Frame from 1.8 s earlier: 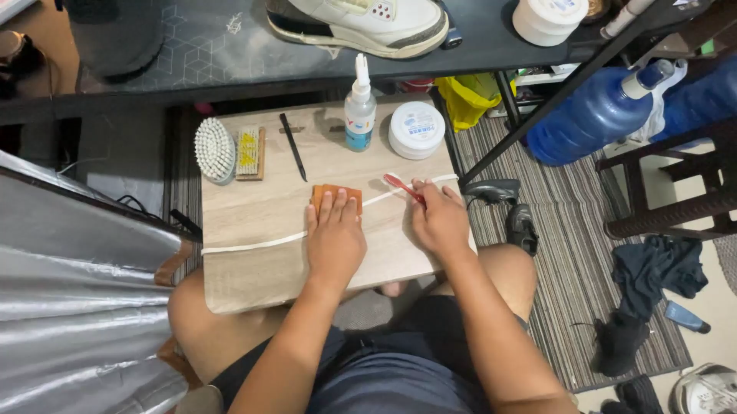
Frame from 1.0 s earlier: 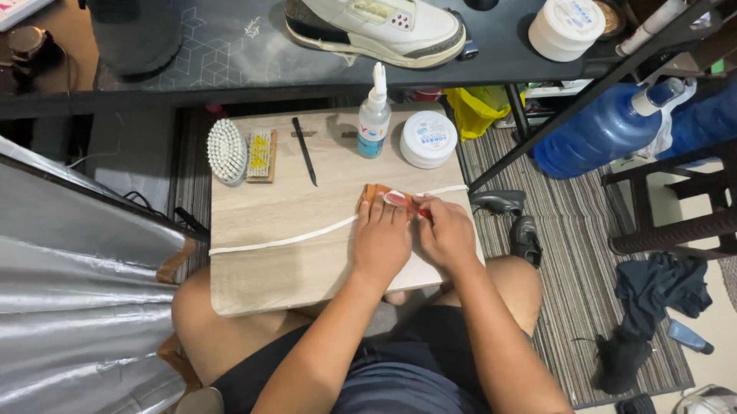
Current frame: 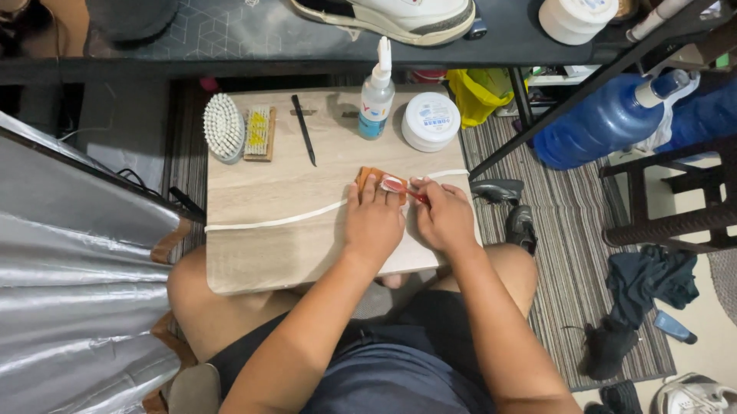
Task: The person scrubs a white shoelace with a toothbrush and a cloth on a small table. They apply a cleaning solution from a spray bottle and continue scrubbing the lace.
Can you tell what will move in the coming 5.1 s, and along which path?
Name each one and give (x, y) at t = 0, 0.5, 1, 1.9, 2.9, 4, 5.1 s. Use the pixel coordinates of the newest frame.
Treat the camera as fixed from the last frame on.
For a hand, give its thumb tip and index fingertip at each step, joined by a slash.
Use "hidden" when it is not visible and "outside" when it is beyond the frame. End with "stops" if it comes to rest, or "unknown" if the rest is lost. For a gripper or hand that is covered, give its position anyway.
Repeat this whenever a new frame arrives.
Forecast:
orange cloth: (379, 182) (361, 188) (335, 194) (335, 206) (299, 230) (321, 241) (330, 240)
red toothbrush: (416, 195) (418, 195) (415, 195) (351, 230) (332, 264) (350, 253) (354, 255)
left hand: (399, 209)/(392, 185) (379, 215)/(374, 190) (354, 219)/(347, 196) (293, 204)/(309, 189) (262, 200)/(281, 212) (286, 207)/(314, 207) (297, 209)/(323, 216)
right hand: (416, 202)/(420, 197) (417, 202)/(420, 197) (417, 203)/(419, 197) (361, 239)/(352, 239) (339, 276)/(344, 270) (358, 264)/(352, 247) (365, 269)/(360, 253)

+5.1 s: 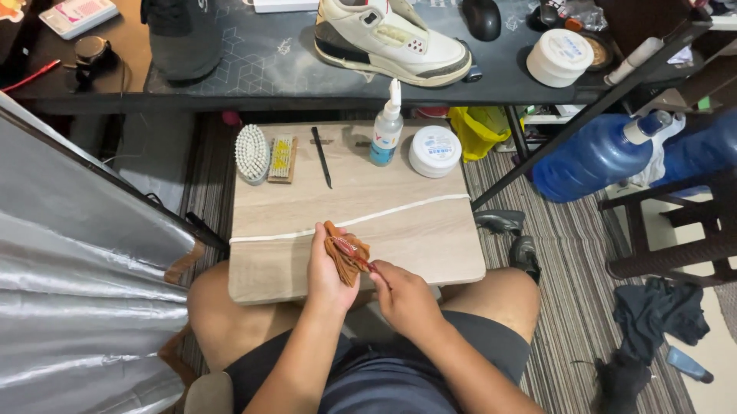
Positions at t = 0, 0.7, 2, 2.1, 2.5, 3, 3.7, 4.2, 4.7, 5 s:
orange cloth: (344, 254) (320, 250) (395, 255) (405, 252) (411, 272) (390, 274) (393, 284) (395, 278) (372, 269) (373, 256)
red toothbrush: (366, 266) (364, 270) (440, 221) (443, 220) (434, 224) (438, 221) (424, 244) (416, 249) (405, 269) (430, 254)
left hand: (316, 226)/(339, 232) (296, 220)/(309, 227) (383, 257)/(365, 240) (412, 281)/(373, 235) (407, 287)/(402, 265) (342, 243)/(345, 236) (369, 260)/(383, 256) (422, 311)/(406, 250) (380, 289)/(369, 244) (357, 282)/(354, 236)
right hand: (376, 279)/(372, 264) (375, 286)/(375, 271) (420, 245)/(418, 238) (417, 247)/(417, 239) (412, 259)/(411, 247) (434, 250)/(424, 233) (405, 267)/(417, 281) (408, 271)/(395, 268) (397, 285)/(398, 283) (407, 268)/(407, 273)

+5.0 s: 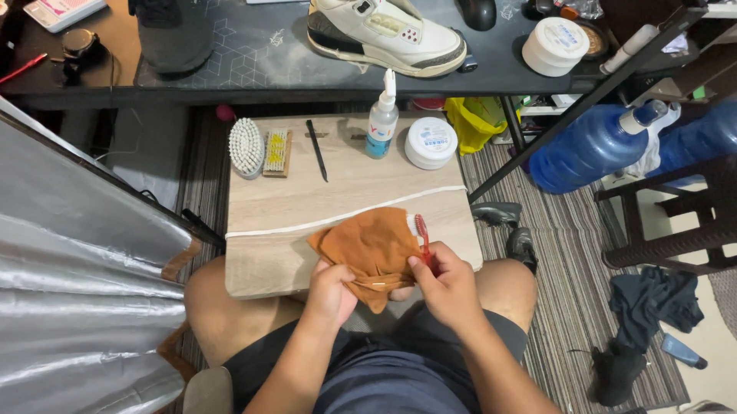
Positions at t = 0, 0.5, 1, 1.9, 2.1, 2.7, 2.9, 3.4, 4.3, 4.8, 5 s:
orange cloth: (368, 251) (385, 258) (405, 271) (397, 251) (395, 250) (385, 264) (383, 263) (378, 252) (368, 261) (351, 252) (351, 258)
red toothbrush: (426, 247) (445, 249) (458, 249) (483, 226) (482, 224) (461, 234) (444, 244) (451, 234) (409, 258) (375, 273) (374, 275)
left hand: (353, 277)/(349, 231) (368, 269)/(361, 244) (386, 281)/(382, 252) (349, 268)/(353, 241) (347, 259)/(352, 243) (329, 250)/(340, 248) (326, 241)/(341, 242) (304, 260)/(346, 231) (356, 268)/(367, 243) (359, 266)/(358, 241) (359, 260)/(359, 242)
right hand: (403, 262)/(403, 268) (428, 257)/(430, 256) (431, 256)/(431, 256) (447, 249)/(450, 240) (447, 242)/(445, 238) (435, 263)/(438, 223) (416, 262)/(412, 241) (428, 249)/(421, 244) (390, 279)/(386, 271) (390, 281)/(383, 294) (387, 286)/(378, 293)

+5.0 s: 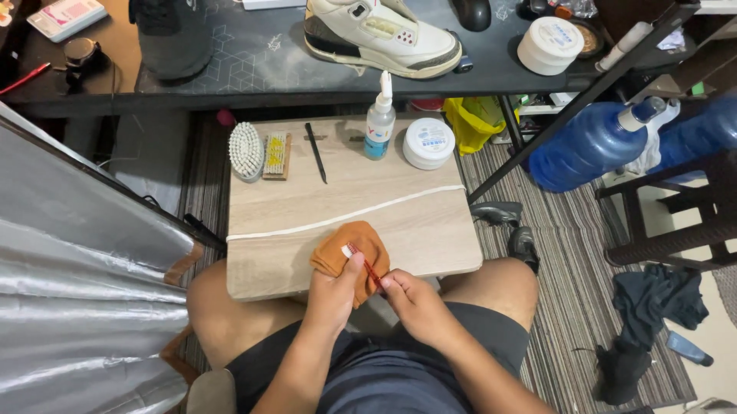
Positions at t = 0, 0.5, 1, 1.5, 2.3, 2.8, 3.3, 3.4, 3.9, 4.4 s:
orange cloth: (351, 258) (350, 263) (342, 257) (329, 242) (341, 246) (348, 260) (322, 249) stops
red toothbrush: (374, 274) (376, 269) (378, 269) (374, 290) (378, 273) (380, 297) (386, 275) (378, 277) (367, 303) (360, 297)
left hand: (359, 259)/(359, 241) (352, 255)/(356, 243) (330, 248)/(338, 235) (306, 236)/(320, 230) (316, 233)/(326, 225) (328, 241)/(343, 235) (294, 231)/(312, 228) (294, 231)/(312, 227) (292, 240)/(303, 224) (295, 237)/(317, 222)
right hand: (387, 284)/(378, 292) (384, 281)/(388, 279) (383, 280)/(391, 275) (384, 298)/(389, 301) (387, 282)/(388, 290) (390, 290)/(382, 307) (393, 283)/(389, 288) (382, 287)/(384, 281) (379, 311)/(379, 309) (371, 307)/(370, 307)

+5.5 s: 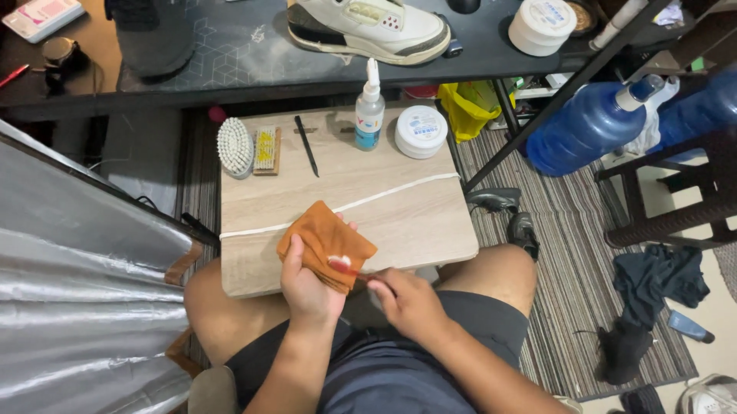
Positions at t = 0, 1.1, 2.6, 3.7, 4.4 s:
orange cloth: (327, 244) (350, 264) (350, 211) (340, 236) (335, 232)
red toothbrush: (365, 277) (396, 274) (422, 240) (397, 210) (398, 210)
white shoelace: (343, 207) (343, 207) (343, 207) (343, 232) (343, 223)
left hand: (294, 236)/(320, 212) (332, 245)/(323, 220) (378, 223)/(360, 194) (393, 257)/(356, 219) (379, 254)/(348, 209)
right hand: (375, 287)/(373, 281) (386, 297)/(379, 289) (406, 259)/(400, 244) (402, 227)/(389, 208) (405, 227)/(393, 212)

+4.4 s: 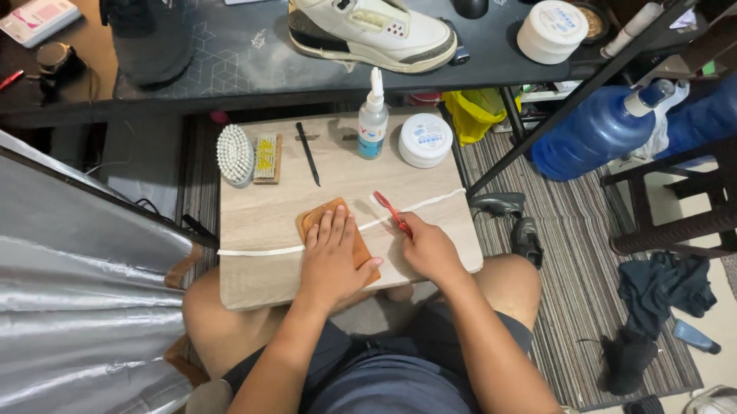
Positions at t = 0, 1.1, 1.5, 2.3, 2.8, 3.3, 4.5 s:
red toothbrush: (401, 221) (419, 239) stops
spray bottle with blue label: (372, 122) (372, 122) (372, 122) (372, 122) (372, 122) (370, 116) (422, 290)
right hand: (408, 237)/(396, 221) (436, 245)/(419, 236) (433, 246)/(412, 232) (420, 246)/(417, 232) (392, 172)/(406, 142) (358, 122)/(380, 94) (407, 249)/(398, 245)

